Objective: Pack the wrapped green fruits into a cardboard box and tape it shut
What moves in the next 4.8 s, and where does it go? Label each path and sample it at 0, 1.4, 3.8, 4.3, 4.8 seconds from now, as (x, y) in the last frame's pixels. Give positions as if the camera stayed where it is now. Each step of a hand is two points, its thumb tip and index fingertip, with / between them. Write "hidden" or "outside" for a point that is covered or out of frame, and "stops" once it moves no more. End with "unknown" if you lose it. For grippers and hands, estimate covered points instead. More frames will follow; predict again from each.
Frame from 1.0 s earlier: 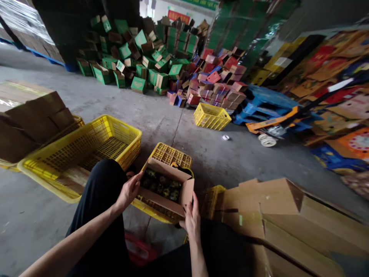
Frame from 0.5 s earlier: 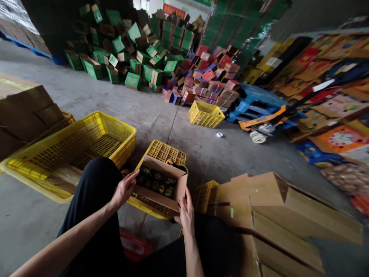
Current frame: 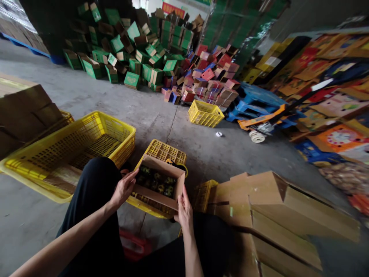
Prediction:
left hand: (135, 179)/(139, 169) (141, 182)/(145, 176) (141, 192)/(148, 187) unknown
right hand: (181, 194)/(182, 185) (177, 194)/(178, 185) (164, 197)/(166, 190) stops

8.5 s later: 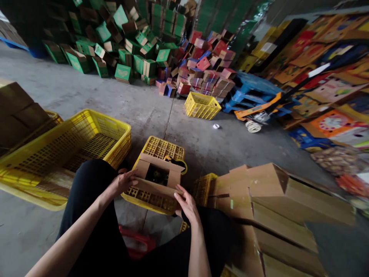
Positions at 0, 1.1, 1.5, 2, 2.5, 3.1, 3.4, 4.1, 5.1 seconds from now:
left hand: (136, 181)/(137, 171) (135, 176)/(138, 164) (135, 176)/(135, 162) (136, 177)/(136, 163) (136, 177)/(136, 164) (136, 174)/(137, 162) (137, 173)/(137, 161) (138, 171)/(134, 159) (139, 163)/(140, 152)
right hand: (175, 193)/(175, 184) (176, 188)/(179, 181) (175, 187)/(182, 182) (175, 188)/(175, 186) (175, 188)/(175, 186) (176, 187)/(183, 176) (176, 187)/(182, 174) (179, 181)/(184, 168) (179, 178)/(183, 169)

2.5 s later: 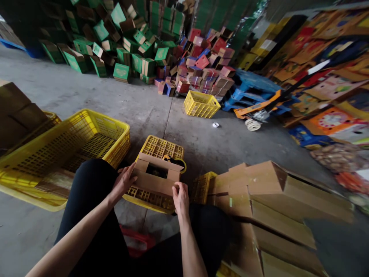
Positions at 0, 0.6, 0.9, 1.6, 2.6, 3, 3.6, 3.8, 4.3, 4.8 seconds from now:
left hand: (135, 176)/(135, 163) (135, 173)/(136, 162) (136, 172)/(136, 160) (137, 170)/(133, 158) (138, 162)/(138, 151) (137, 164)/(139, 152) (136, 164)/(140, 155) (135, 164)/(139, 156) (135, 165)/(138, 159) (134, 166)/(138, 161)
right hand: (175, 187)/(174, 185) (175, 186)/(182, 175) (175, 186)/(181, 173) (178, 180)/(183, 167) (178, 177)/(182, 168) (180, 176)/(181, 168) (182, 177)/(182, 170) (184, 177)/(182, 170) (184, 177)/(181, 172) (183, 178)/(181, 174)

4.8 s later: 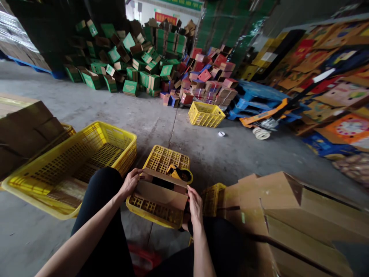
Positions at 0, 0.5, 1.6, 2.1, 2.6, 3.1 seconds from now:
left hand: (139, 176)/(143, 171) (138, 177)/(144, 173) (138, 179)/(143, 175) (138, 180)/(143, 178) stops
right hand: (189, 189)/(186, 186) (188, 191)/(185, 187) (187, 191)/(184, 189) stops

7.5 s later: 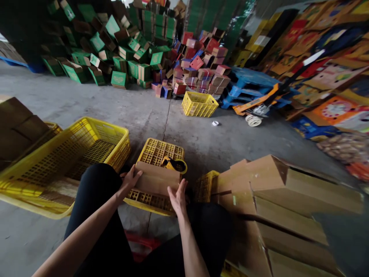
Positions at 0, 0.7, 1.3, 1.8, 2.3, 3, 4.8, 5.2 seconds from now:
left hand: (141, 170)/(136, 165) (140, 171)/(136, 166) (141, 171)/(138, 165) (141, 171)/(134, 162) (142, 172)/(136, 164) (159, 192)/(157, 175) (156, 182)/(158, 170) unknown
right hand: (170, 186)/(182, 180) (169, 184)/(176, 178) (172, 177)/(180, 178) (172, 175)/(179, 179) (170, 175)/(183, 176) (170, 175)/(181, 176) (136, 178)/(135, 166) (130, 179)/(131, 173)

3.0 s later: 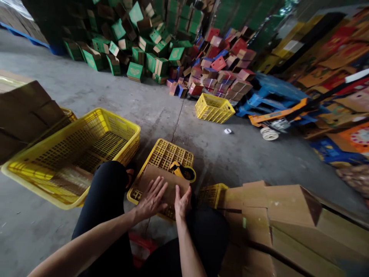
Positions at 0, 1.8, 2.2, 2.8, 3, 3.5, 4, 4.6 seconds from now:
yellow tape dispenser: (183, 172) (183, 172) (183, 172) (183, 172) (182, 172) (182, 167) (174, 177) (178, 183)
left hand: (166, 201)/(166, 182) (163, 190)/(167, 177) unknown
right hand: (179, 185)/(189, 186) (145, 182)/(145, 169) (138, 182)/(140, 175) (175, 174)/(179, 167) (182, 174)/(184, 172) (179, 169)/(183, 170) (174, 169)/(172, 177) (176, 177)/(175, 185)

